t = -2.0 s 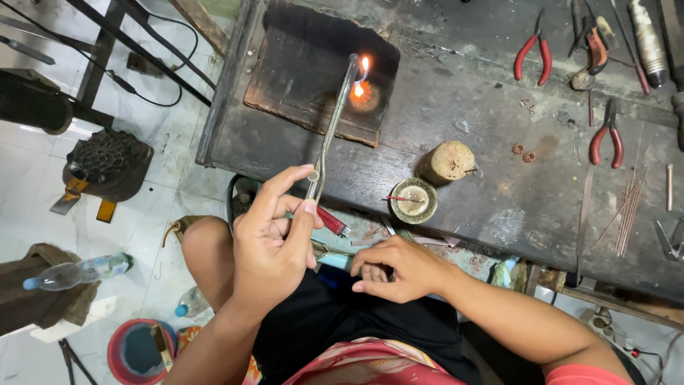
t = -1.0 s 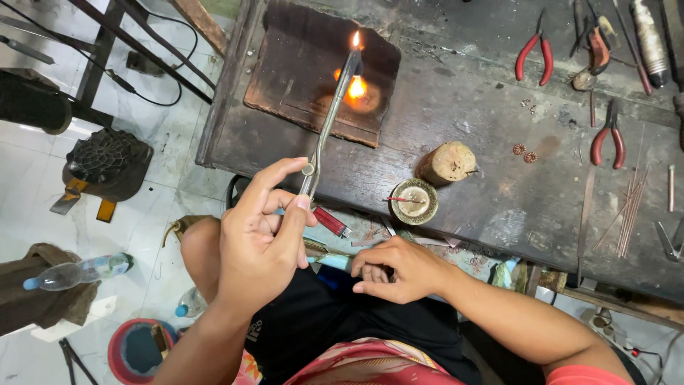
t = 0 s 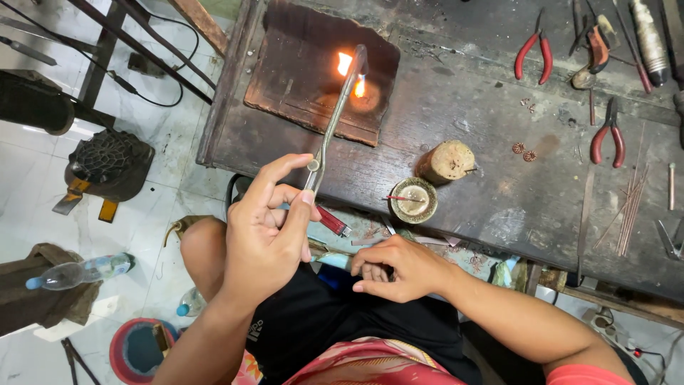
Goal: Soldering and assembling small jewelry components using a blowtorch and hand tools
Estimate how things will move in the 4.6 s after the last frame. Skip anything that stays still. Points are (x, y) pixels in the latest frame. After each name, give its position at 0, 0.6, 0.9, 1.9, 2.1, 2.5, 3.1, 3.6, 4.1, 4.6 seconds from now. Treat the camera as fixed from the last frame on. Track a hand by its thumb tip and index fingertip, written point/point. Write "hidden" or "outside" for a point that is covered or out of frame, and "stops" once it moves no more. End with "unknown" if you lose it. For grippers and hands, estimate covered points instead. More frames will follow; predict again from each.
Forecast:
metal blowtorch with black hose: (325, 145) (322, 145) (323, 144) (330, 149) (332, 149) (336, 146) outside (156, 40) (233, 15) hidden
light blue wooden drawer: (411, 241) (411, 241) (411, 241) (411, 241) (411, 241) (411, 241) (411, 241) (411, 241) (411, 241) (390, 252)
left hand: (308, 193)/(310, 159) (309, 189)/(312, 156) (305, 191)/(314, 156) (309, 198)/(322, 163) (310, 196)/(323, 162) (316, 190)/(324, 156) (45, 187)/outside (151, 56)/(149, 11) (217, 60)/(215, 44) (158, 93)/(158, 86)
right hand: (354, 288)/(356, 279) (354, 288)/(355, 277) (354, 286)/(355, 276) (355, 289)/(356, 279) (356, 293)/(357, 282) (355, 301)/(357, 289) (340, 293)/(348, 286) (337, 294)/(342, 283) (340, 279)/(351, 262) (370, 281)/(379, 264)

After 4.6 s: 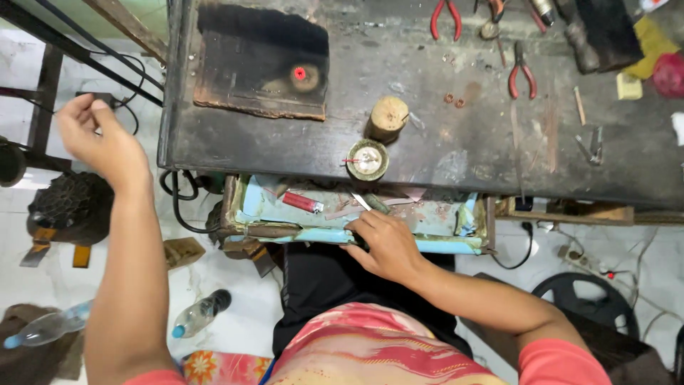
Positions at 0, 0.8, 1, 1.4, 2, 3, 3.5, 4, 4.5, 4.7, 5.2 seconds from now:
steel tweezers: (361, 202) (361, 202) (349, 188) (324, 159) (281, 109) (286, 103) (282, 101) hidden hidden hidden hidden
light blue wooden drawer: (357, 216) (359, 250) (367, 251) stops
left hand: (105, 107)/(104, 99) (358, 260)/(359, 256) (362, 264)/(362, 255) (315, 142)/(319, 137) (279, 105)/(280, 109) (284, 106)/(283, 107) (281, 102)/(282, 105) outside outside outside outside
right hand: (344, 247)/(350, 230) (346, 319)/(346, 298) (361, 324)/(355, 298) (460, 149)/(458, 157) (465, 137)/(460, 146) (465, 139)/(460, 146) (451, 129)/(449, 133) (439, 137)/(436, 145) (431, 142)/(428, 142) stops

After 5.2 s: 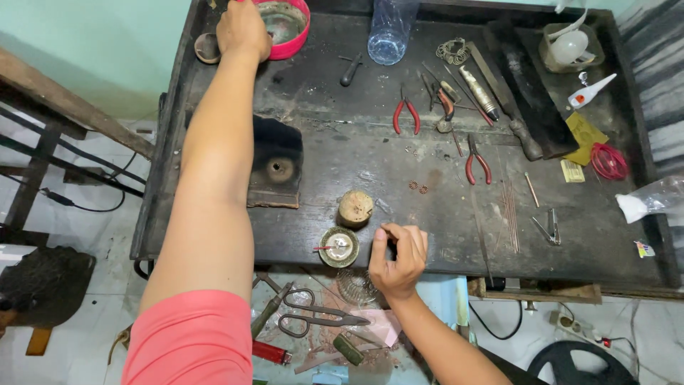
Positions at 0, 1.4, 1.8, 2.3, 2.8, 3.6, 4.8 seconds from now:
left hand: (263, 35)/(250, 16) (241, 28)/(229, 10) (246, 36)/(231, 11) (248, 37)/(232, 13) stops

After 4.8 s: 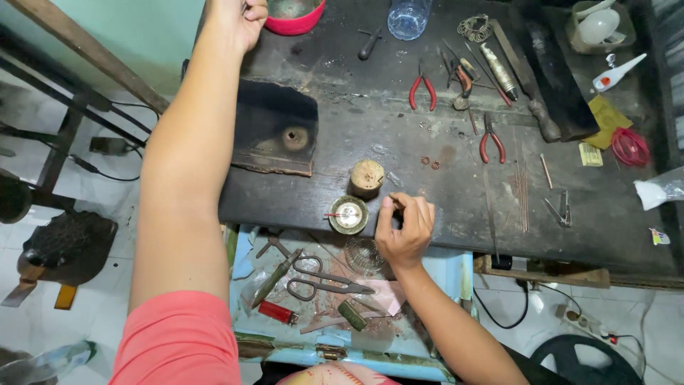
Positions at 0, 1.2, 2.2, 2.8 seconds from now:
small copper filigree bead: hidden (273, 140) (345, 195) (369, 236)
steel tweezers: hidden (267, 157) (320, 210) (324, 227)
right hand: (390, 200)/(391, 200) (395, 194)/(398, 193) (371, 222)/(388, 201) (371, 240)/(377, 225)

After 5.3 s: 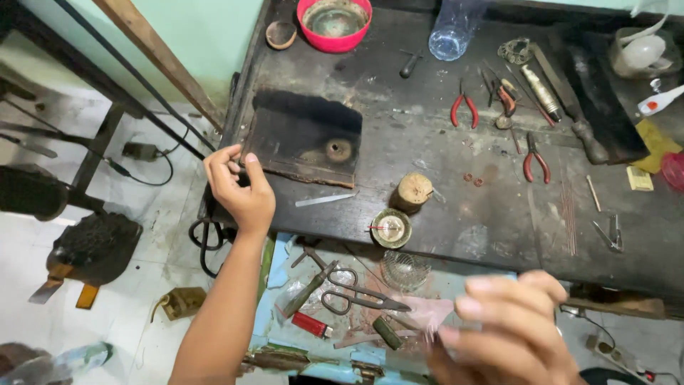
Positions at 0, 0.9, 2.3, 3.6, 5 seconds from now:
small copper filigree bead: hidden (457, 211) (462, 222) (460, 223) (426, 187)
dark metal shears: (364, 296) (368, 299) (417, 263) (415, 259) (395, 231)
small green cup with red brush: (391, 229) (391, 229) (391, 229) (391, 229) (447, 145)
left hand: (246, 158)/(240, 151) (341, 295)/(341, 296) (405, 295)/(409, 277) (397, 284)/(401, 276) (387, 264)/(381, 269)
right hand: (443, 324)/(446, 331) (449, 216)/(468, 202) (457, 228)/(468, 215) (454, 232)/(471, 211) (432, 162)/(463, 141)

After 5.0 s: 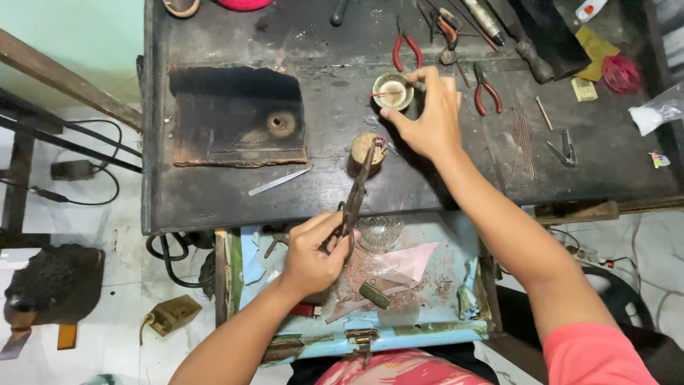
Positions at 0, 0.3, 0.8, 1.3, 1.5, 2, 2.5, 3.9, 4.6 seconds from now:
small copper filigree bead: (378, 142) (382, 143) (411, 172) (420, 178) (421, 178) (423, 178) (419, 178) stops
dark metal shears: (356, 196) (357, 197) (379, 215) (383, 219) stops
small green cup with red brush: (392, 93) (379, 90) stops
left hand: (355, 231)/(351, 237) (355, 232)/(348, 242) (369, 246)/(369, 238) (369, 252)/(373, 246) (370, 254)/(374, 249) (376, 257)/(375, 250) (373, 256)/(371, 248) (375, 255)/(374, 250) (374, 258)/(381, 249)
right hand: (383, 114)/(409, 85) (373, 112)/(393, 76) (409, 179)/(413, 164) (424, 185)/(429, 174) (424, 184)/(431, 175) (429, 184)/(432, 175) (425, 184)/(432, 177) stops

